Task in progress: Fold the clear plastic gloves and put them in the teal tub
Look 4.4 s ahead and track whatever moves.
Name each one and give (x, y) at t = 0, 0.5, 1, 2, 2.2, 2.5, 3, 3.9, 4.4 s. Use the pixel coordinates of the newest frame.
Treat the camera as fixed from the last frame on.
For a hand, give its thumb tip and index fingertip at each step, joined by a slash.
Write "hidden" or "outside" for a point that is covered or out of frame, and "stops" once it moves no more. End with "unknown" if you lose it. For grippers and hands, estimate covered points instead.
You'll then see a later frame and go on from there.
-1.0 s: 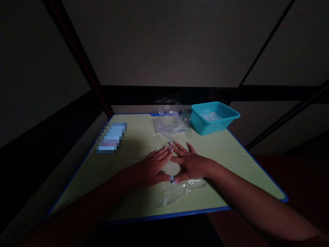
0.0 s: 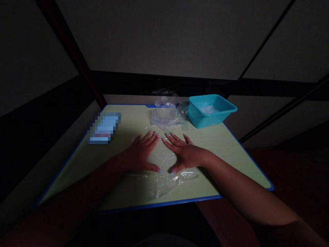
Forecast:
clear plastic glove: (160, 161) (159, 157) (160, 157) (153, 157) (153, 157) (152, 157) (153, 155) (153, 157) (153, 149)
left hand: (160, 172)/(160, 137) (159, 166)/(157, 133) (158, 178)/(162, 141) (156, 150)/(157, 135) (156, 156)/(158, 136) (157, 156)/(158, 136) (154, 155)/(158, 135) (155, 155)/(158, 137) (156, 141)/(157, 143)
right hand: (171, 176)/(163, 140) (167, 167)/(162, 139) unknown

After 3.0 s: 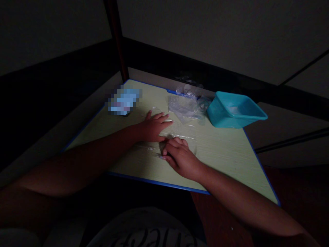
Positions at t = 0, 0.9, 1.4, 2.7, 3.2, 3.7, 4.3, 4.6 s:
clear plastic glove: (164, 139) (165, 141) (167, 133) (171, 132) (171, 133) stops
left hand: (165, 140)/(172, 122) (166, 140)/(172, 123) (173, 126)/(172, 129) (174, 126)/(169, 131) (174, 137)/(174, 135) (173, 134)/(168, 136) (176, 138)/(166, 140) (176, 130)/(168, 136)
right hand: (163, 157)/(163, 157) (163, 161)/(164, 157) (169, 148)/(169, 150) (168, 144)/(175, 150) (173, 137)/(171, 150) (168, 145)/(174, 152) (168, 149)/(171, 154) (164, 159)/(167, 156)

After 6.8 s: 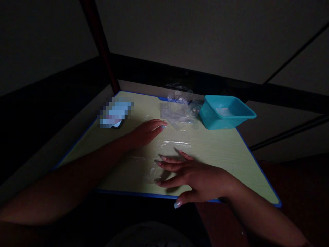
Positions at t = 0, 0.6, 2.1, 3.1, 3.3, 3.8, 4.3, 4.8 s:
clear plastic glove: (157, 148) (158, 146) (160, 142) (164, 143) (164, 146) (161, 149) stops
left hand: (164, 126)/(168, 126) (168, 140)/(165, 143) (158, 126)/(158, 126) (164, 159)/(156, 149) (164, 159)/(155, 151) (151, 119)/(149, 119) (154, 123)/(155, 124) (154, 120)/(156, 119)
right hand: (177, 209)/(158, 188) (171, 176)/(159, 166) (178, 146)/(177, 144) (172, 158)/(174, 156) (173, 160)/(175, 160) (181, 152)/(184, 153) (178, 143)/(176, 139) (176, 145)/(170, 137)

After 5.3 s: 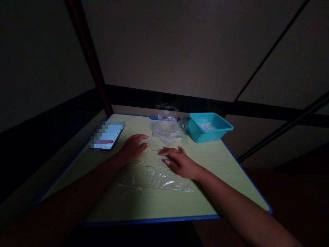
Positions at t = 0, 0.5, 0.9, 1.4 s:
left hand: (148, 144)/(149, 139) (146, 132)/(148, 133) (139, 128)/(146, 132) (150, 143)/(151, 147)
right hand: (168, 163)/(161, 156) (167, 166)/(158, 158) (165, 172)/(157, 161) (164, 175)/(157, 162)

